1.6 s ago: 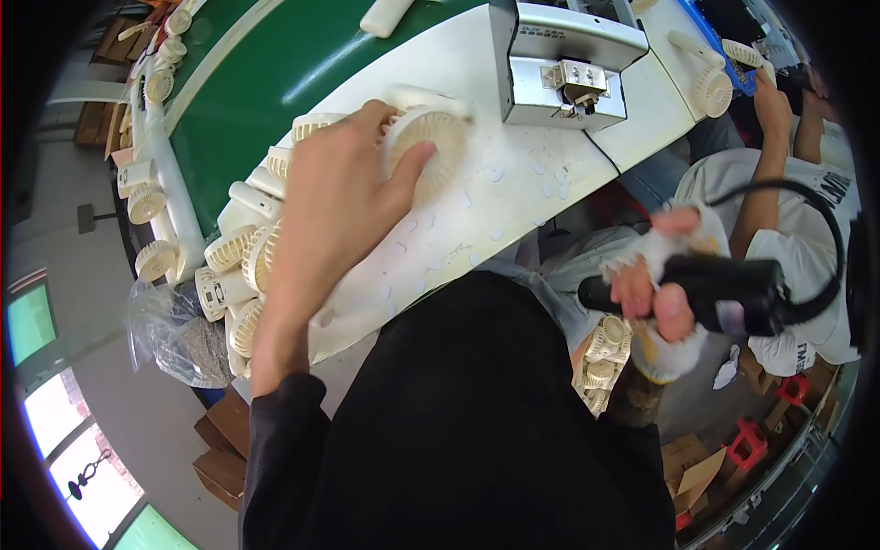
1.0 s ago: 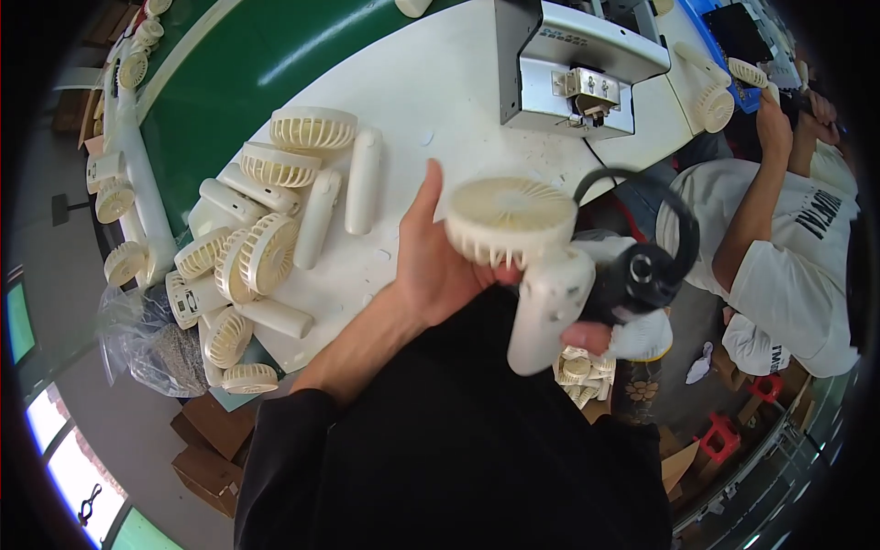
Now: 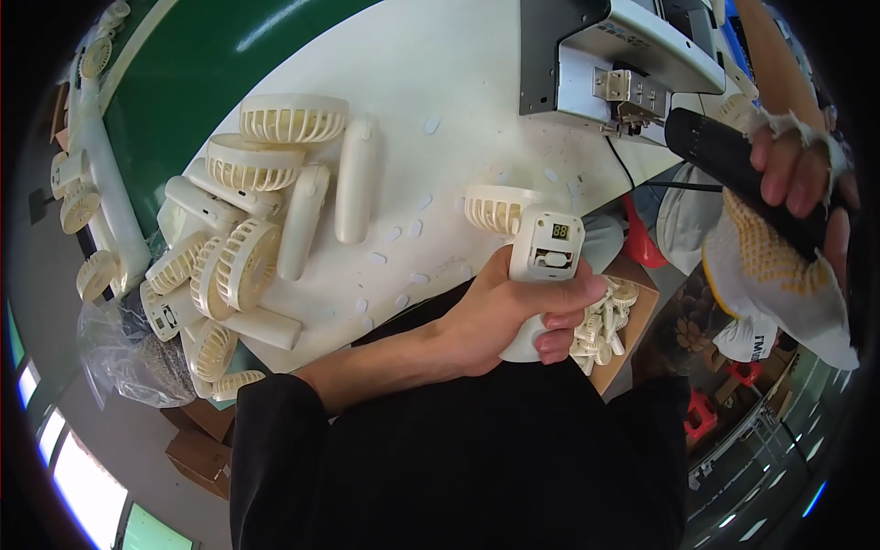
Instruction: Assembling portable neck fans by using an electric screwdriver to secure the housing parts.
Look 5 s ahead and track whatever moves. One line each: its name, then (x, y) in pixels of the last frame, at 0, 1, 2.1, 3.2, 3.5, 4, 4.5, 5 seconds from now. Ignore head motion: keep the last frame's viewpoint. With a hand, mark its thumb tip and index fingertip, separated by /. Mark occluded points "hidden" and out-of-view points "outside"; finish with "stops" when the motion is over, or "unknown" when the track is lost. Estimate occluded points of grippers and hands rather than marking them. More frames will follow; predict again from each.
black electric screwdriver: (756, 172) (681, 320) (733, 247) (691, 318) (722, 384) (741, 334) (757, 186) (721, 252)
cream portable fan: (533, 250) (549, 248) (542, 248) (546, 249) (423, 45) hidden hidden hidden
cream portable fan: (323, 140) (323, 140) (323, 140) (323, 140) (323, 140) (314, 129) (520, 234) (545, 244)
left hand: (599, 285)/(582, 298) (594, 313)/(584, 291) (589, 311)/(573, 295) (590, 308)/(581, 291) (511, 148)/(443, 122) (388, 183)/(347, 195) (549, 235)/(556, 252) (591, 297)/(582, 300)

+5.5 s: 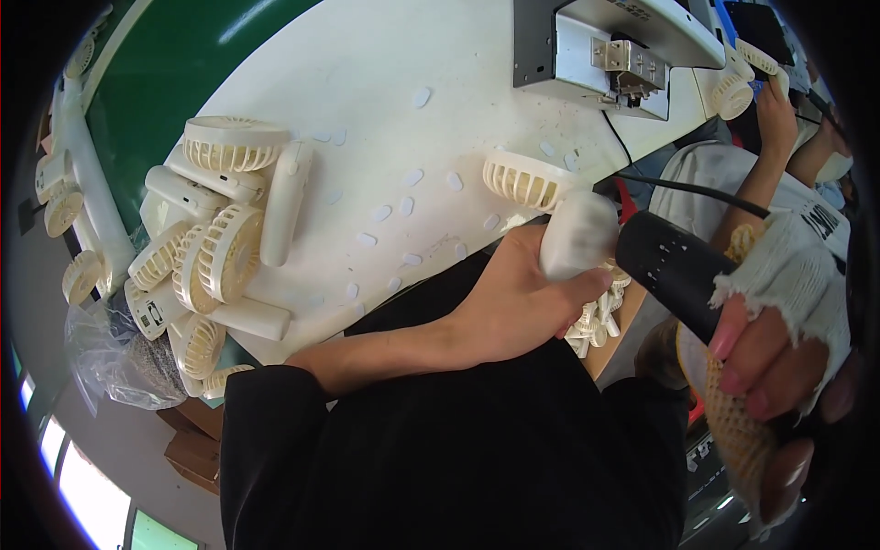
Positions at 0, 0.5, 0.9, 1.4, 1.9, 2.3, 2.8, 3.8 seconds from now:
black electric screwdriver: (701, 286) (689, 283) (747, 125) (735, 307) (709, 285) (739, 353) (746, 298) (739, 145)
cream portable fan: (561, 220) (552, 216) (548, 218) (546, 220) (556, 218) (492, 222) hidden hidden
cream portable fan: (259, 165) (259, 165) (259, 165) (259, 165) (259, 165) (259, 165) (259, 165) (538, 220)
left hand: (605, 279)/(607, 275) (605, 277)/(601, 277) (608, 264)/(587, 284) (603, 268)/(588, 281) (607, 266)/(592, 289) (561, 258)/(546, 257) (294, 197)/(251, 222) (594, 249)/(588, 254)
right hand: (768, 494)/(818, 396) (757, 493)/(812, 393) (826, 172)/(814, 116) (794, 453)/(813, 373) (764, 460)/(812, 355) (784, 458)/(819, 378) (798, 349)/(814, 283) (831, 186)/(825, 153)

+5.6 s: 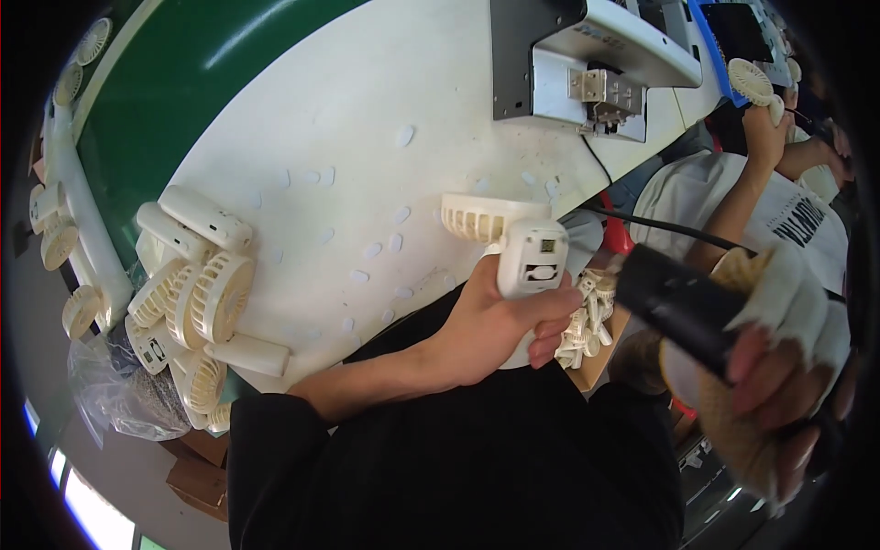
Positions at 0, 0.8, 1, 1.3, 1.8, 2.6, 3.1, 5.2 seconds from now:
black electric screwdriver: (708, 323) (713, 311) (698, 305) (681, 300) (707, 404) (665, 287) (629, 270) (494, 226)
cream portable fan: (517, 254) (513, 253) (521, 252) (527, 254) (490, 251) hidden hidden hidden
cream portable fan: (206, 219) (206, 219) (206, 219) (206, 219) (206, 219) (206, 219) (218, 238) (216, 196)
left hand: (562, 286)/(553, 292) (575, 298)/(561, 301) (576, 301)/(563, 303) (580, 302)/(570, 300) (547, 326)/(537, 314) (241, 227)/(231, 184) (201, 240)/(212, 210) unknown
right hand: (773, 488)/(796, 446) (783, 473)/(817, 404) (773, 475)/(810, 378) (756, 476)/(806, 379) (749, 503)/(794, 463) (683, 278)/(683, 249) (619, 258)/(623, 228) (462, 251)/(469, 217)

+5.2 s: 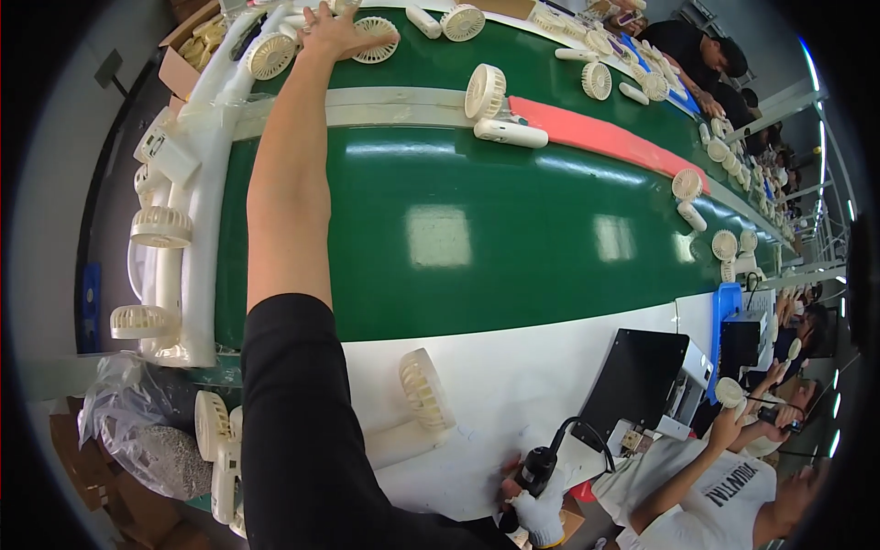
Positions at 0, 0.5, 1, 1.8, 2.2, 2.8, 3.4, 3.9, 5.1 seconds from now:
black electric screwdriver: (531, 478) (531, 470) (515, 451) (517, 450) (525, 457) (525, 456) (526, 463) (518, 457) (520, 446)
cream portable fan: (371, 39) (368, 40) (359, 14) (687, 351) (691, 327) stops
cream portable fan: (272, 54) (272, 54) (272, 54) (272, 54) (272, 54) (278, 42) (343, 3) (353, 20) (688, 397)
cream portable fan: (454, 22) (454, 22) (454, 22) (454, 22) (454, 22) (454, 22) (411, 41) (375, 36) (692, 364)
left hand: (382, 37)/outside (379, 54)/(347, 23) (383, 18)/(337, 18) (683, 349)/(682, 327) (705, 246)/(699, 231) (284, 61)/(261, 36) (403, 41)/(396, 6) (387, 43)/(373, 25) (674, 387)/(691, 371)
right hand: (504, 486)/(516, 468) (503, 473)/(511, 457) (495, 476)/(498, 458) (498, 473)/(500, 458) (504, 469)/(502, 456) (508, 466)/(511, 455) (507, 471)/(513, 458) (498, 466)/(503, 457) (502, 475)/(503, 458)

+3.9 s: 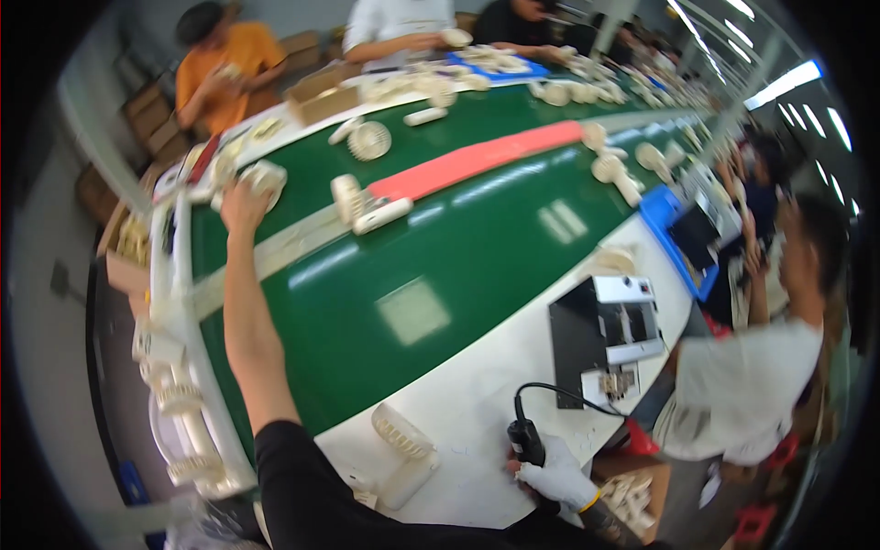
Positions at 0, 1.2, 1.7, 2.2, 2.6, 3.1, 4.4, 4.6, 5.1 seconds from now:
black electric screwdriver: (528, 451) (518, 442) (525, 444) (524, 447) (513, 449) (514, 440) (644, 453) (695, 443) (671, 389)
cream portable fan: (236, 190) (663, 315) (663, 322) (662, 325) (662, 325) (662, 325) (662, 325) (662, 325) hidden
cream portable fan: (264, 181) (665, 289) (651, 263) (651, 263) (651, 263) (651, 263) hidden hidden hidden
cream portable fan: (364, 137) (364, 137) (364, 137) (364, 137) (300, 164) (347, 151) (538, 488) (559, 487) (576, 470)
left hand: (270, 193)/(254, 183) (647, 315)/(655, 291) (646, 330)/(646, 306) (526, 129)/(517, 102) (313, 172)/(271, 184) (328, 155)/(316, 135) (570, 491)/(573, 485) (585, 482)/(590, 489) (618, 465)/(613, 464)
right hand: (514, 466)/(516, 457) (512, 471)/(513, 458) (512, 466)/(513, 455) (511, 467)/(515, 457) (505, 468)/(514, 459) (507, 471)/(513, 466) (621, 465)/(621, 438) (722, 437)/(726, 410) (703, 369)/(699, 356)

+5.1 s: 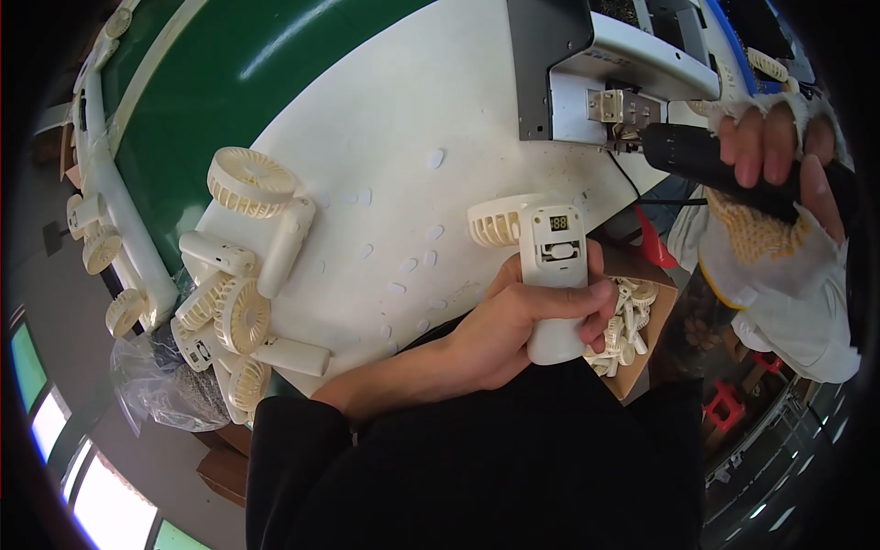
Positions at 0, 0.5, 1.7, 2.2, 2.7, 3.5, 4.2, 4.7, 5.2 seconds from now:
black electric screwdriver: (736, 165) (715, 340) (457, 252) (753, 289) (716, 217) (696, 327) (717, 409) (671, 327) (654, 309)
cream portable fan: (540, 258) (550, 265) (554, 256) (536, 264) (533, 265) (534, 260) (467, 291) (271, 26) (271, 26)
left hand: (606, 280)/(597, 272) (611, 313)/(592, 314) (606, 323)/(601, 310) (602, 309)/(588, 313) (601, 306)/(583, 313) (605, 309)/(582, 319) (537, 309)/(515, 300) (408, 129)/(328, 114) (322, 244)/(285, 237)
right hand: (809, 165)/(801, 131) (836, 306)/(828, 259) (457, 185)/(458, 156) (822, 269)/(815, 238) (828, 230)/(808, 218) (743, 492)/(800, 409) (730, 472)/(764, 422) (687, 318)/(689, 287) (664, 298)/(663, 271)

